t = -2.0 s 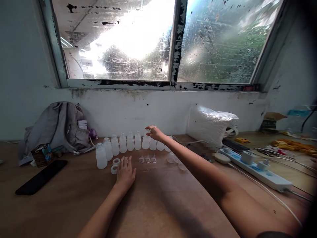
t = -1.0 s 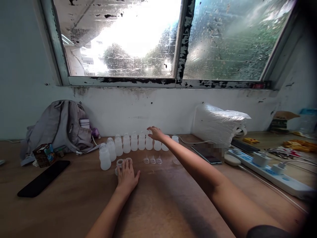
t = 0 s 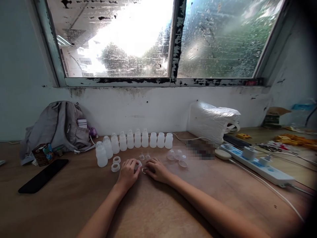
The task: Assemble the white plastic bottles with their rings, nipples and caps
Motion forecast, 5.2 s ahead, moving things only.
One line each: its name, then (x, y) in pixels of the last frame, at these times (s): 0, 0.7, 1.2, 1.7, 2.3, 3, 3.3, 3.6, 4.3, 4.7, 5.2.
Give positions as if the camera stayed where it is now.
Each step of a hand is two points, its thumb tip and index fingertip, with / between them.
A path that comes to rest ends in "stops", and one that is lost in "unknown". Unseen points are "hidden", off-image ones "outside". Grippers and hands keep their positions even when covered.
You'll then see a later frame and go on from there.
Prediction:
white plastic bottle: (153, 140) (153, 140) (153, 140) (153, 140) (153, 140) (153, 140) (153, 140) (153, 140) (153, 140) (152, 145) (150, 165)
white screw ring: (138, 166) (142, 170) (142, 172) (144, 170) (146, 170) (147, 168) (145, 169) (139, 163) (139, 164) (138, 161) (135, 160)
clear silicone nipple: (145, 170) (148, 166) (148, 167) (146, 168) (147, 167) (146, 165) (144, 165) (136, 161) (137, 163) (135, 160) (132, 159)
left hand: (139, 166)/(139, 164) (144, 173)/(146, 169) (146, 174)/(145, 166) (142, 163)/(143, 165) (145, 175)/(148, 164) (145, 164)/(145, 165) (145, 163)/(141, 160) (138, 162)/(133, 155) (138, 162)/(139, 160) (136, 159)/(137, 157) (132, 156)/(133, 158)
right hand: (147, 170)/(146, 167) (150, 165)/(146, 164) (151, 168)/(145, 166) (147, 169)/(146, 168) (148, 166)/(149, 165) (149, 167)/(150, 166) (148, 168)/(146, 164) (151, 166)/(147, 159) (155, 139)/(155, 133) (154, 141)/(154, 140) (152, 161)/(152, 152)

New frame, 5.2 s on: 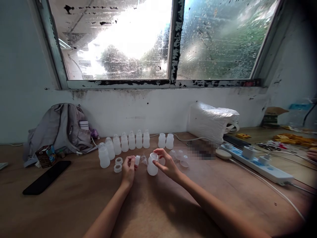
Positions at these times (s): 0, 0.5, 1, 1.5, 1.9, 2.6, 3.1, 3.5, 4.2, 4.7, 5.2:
white plastic bottle: (153, 165) (153, 162) (153, 163) (153, 164) (154, 164) (154, 165) (151, 169) (149, 171) (149, 180) (152, 178) (148, 168)
white screw ring: (137, 160) (141, 159) (144, 161) (143, 161) (143, 161) (143, 162) (141, 164) (140, 165) (141, 170) (142, 166) (144, 154)
clear silicone nipple: (134, 159) (138, 158) (140, 160) (139, 160) (139, 160) (139, 161) (138, 162) (135, 162) (134, 163) (137, 159) (143, 150)
left hand: (134, 157)/(136, 158) (138, 158)/(138, 158) (140, 159)/(140, 159) (140, 159)/(141, 161) (140, 159)/(142, 158) (141, 159)/(140, 164) (140, 159)/(140, 160) (143, 159)/(142, 158) (144, 163)/(143, 164) (142, 158)/(143, 156) (146, 161)/(149, 160)
right hand: (155, 161)/(155, 152) (152, 169)/(149, 156) (156, 169)/(148, 156) (154, 170)/(150, 158) (154, 172)/(150, 159) (153, 172)/(150, 159) (149, 175)/(148, 166) (148, 176)/(146, 165) (144, 182)/(146, 179) (148, 172)/(146, 178) (161, 155)/(160, 158)

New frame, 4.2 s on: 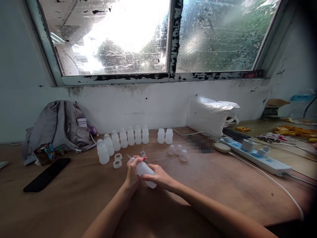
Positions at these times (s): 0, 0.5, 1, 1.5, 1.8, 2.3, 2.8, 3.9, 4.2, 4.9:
white plastic bottle: (148, 175) (150, 173) (146, 163) (144, 163) (147, 165) (146, 165) (147, 168) (142, 160) (143, 158) (153, 136)
white screw ring: (140, 165) (141, 161) (143, 150) (148, 152) (156, 157) (156, 157) (157, 163) (151, 153) (149, 150) (154, 129)
clear silicone nipple: (133, 159) (136, 155) (142, 145) (149, 147) (160, 154) (160, 155) (161, 161) (155, 150) (152, 146) hidden
clear dome cap: (171, 150) (171, 150) (171, 150) (169, 153) (165, 147) (163, 155) (162, 162) (155, 150) (152, 146) (154, 126)
left hand: (142, 159)/(141, 160) (141, 154)/(142, 152) (144, 156)/(148, 156) (147, 159)/(144, 155) (151, 163)/(147, 158) (150, 161)/(147, 158) (145, 158)/(148, 162) (137, 154)/(141, 156) (140, 154)/(141, 154) (140, 161)/(142, 158)
right hand: (143, 177)/(145, 175) (146, 168)/(145, 173) (160, 150)/(159, 153) (168, 150)/(167, 149) (168, 142)/(167, 144) (164, 145)/(162, 152) (161, 149)/(160, 159) (155, 145)/(155, 150) (153, 143)/(155, 143) (153, 126)/(154, 123)

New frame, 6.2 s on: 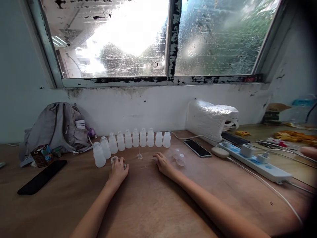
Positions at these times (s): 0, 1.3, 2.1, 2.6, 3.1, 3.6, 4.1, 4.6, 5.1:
white plastic bottle: (158, 139) (158, 139) (158, 139) (158, 139) (158, 139) (158, 140) (146, 159) (141, 164) (144, 161)
white screw ring: (124, 166) (147, 171) (149, 173) (148, 173) (131, 161) (131, 166) (132, 160) (129, 158) (130, 161)
clear silicone nipple: (155, 159) (148, 167) (151, 169) (149, 169) (129, 159) (130, 165) (128, 159) (125, 158) (126, 161)
left hand: (126, 165)/(125, 163) (146, 164)/(148, 165) (149, 167)/(151, 165) (147, 166)/(151, 164) (136, 162)/(130, 155) (135, 167)/(135, 162) (131, 157)/(131, 155) (127, 155)/(127, 155) (128, 156)/(130, 160)
right hand: (158, 161)/(152, 157) (148, 171)/(148, 166) (150, 169)/(152, 166) (148, 168)/(148, 164) (152, 155)/(149, 144) (158, 137)/(159, 136) (147, 161)/(149, 145) (144, 169)/(146, 158) (144, 166)/(145, 156)

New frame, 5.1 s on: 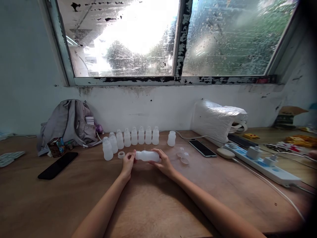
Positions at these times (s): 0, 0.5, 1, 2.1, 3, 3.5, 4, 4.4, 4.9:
white plastic bottle: (150, 156) (151, 158) (155, 160) (153, 156) (153, 155) (149, 157) (148, 155) (148, 154) (152, 152)
white screw ring: (138, 155) (138, 158) (143, 155) (144, 148) (147, 146) (152, 148) (155, 149) (157, 150) (162, 151)
clear silicone nipple: (134, 155) (135, 157) (140, 153) (141, 145) (144, 141) (154, 144) (159, 146) (161, 148) (166, 150)
clear dome cap: (180, 152) (180, 152) (180, 152) (180, 152) (180, 152) (170, 142) (159, 147) (161, 149) (167, 155)
left hand: (135, 151)/(136, 155) (136, 152)/(138, 158) (140, 153)/(141, 148) (151, 145)/(147, 145) (151, 149)/(150, 148) (149, 150)/(149, 149) (150, 152)/(149, 151) (150, 150)/(150, 151) (150, 145)/(154, 150)
right hand: (150, 161)/(151, 152) (155, 163)/(150, 158) (156, 152)/(153, 161) (151, 165)/(151, 163) (172, 138)/(172, 141) (174, 140)/(174, 140) (162, 142)/(162, 146) (161, 141)/(159, 149) (169, 146)/(163, 153)

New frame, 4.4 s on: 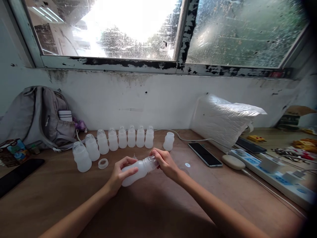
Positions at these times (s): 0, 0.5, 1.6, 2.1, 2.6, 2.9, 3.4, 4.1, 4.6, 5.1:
white plastic bottle: (133, 174) (136, 180) (144, 174) (152, 149) (159, 138) stops
white screw ring: (148, 165) (154, 174) (145, 163) (155, 140) (161, 132) stops
white screw ring: (103, 163) (103, 163) (103, 163) (103, 163) hidden hidden hidden (130, 174) (129, 173) (126, 161)
clear silicone nipple: (153, 162) (161, 173) (146, 157) (157, 136) hidden hidden hidden hidden hidden hidden
clear dome cap: (154, 162) (162, 173) (146, 157) (157, 135) (162, 128) stops
left hand: (137, 166)/(138, 165) (136, 164)/(142, 170) (148, 188)/(142, 172) (134, 170)/(130, 156) (120, 168)/(117, 157) (119, 170)/(118, 160) (129, 176)/(130, 167) (132, 181)/(133, 169) (132, 176)/(132, 169) (126, 165)/(127, 158)
right hand: (154, 151)/(151, 161) (165, 162)/(156, 170) (145, 165)/(144, 156) (156, 139)/(154, 134) (162, 130)/(161, 126) (161, 130)/(160, 125) (162, 130)/(161, 126) (162, 128)/(162, 126) (162, 127)/(161, 126) (139, 156)/(137, 152)

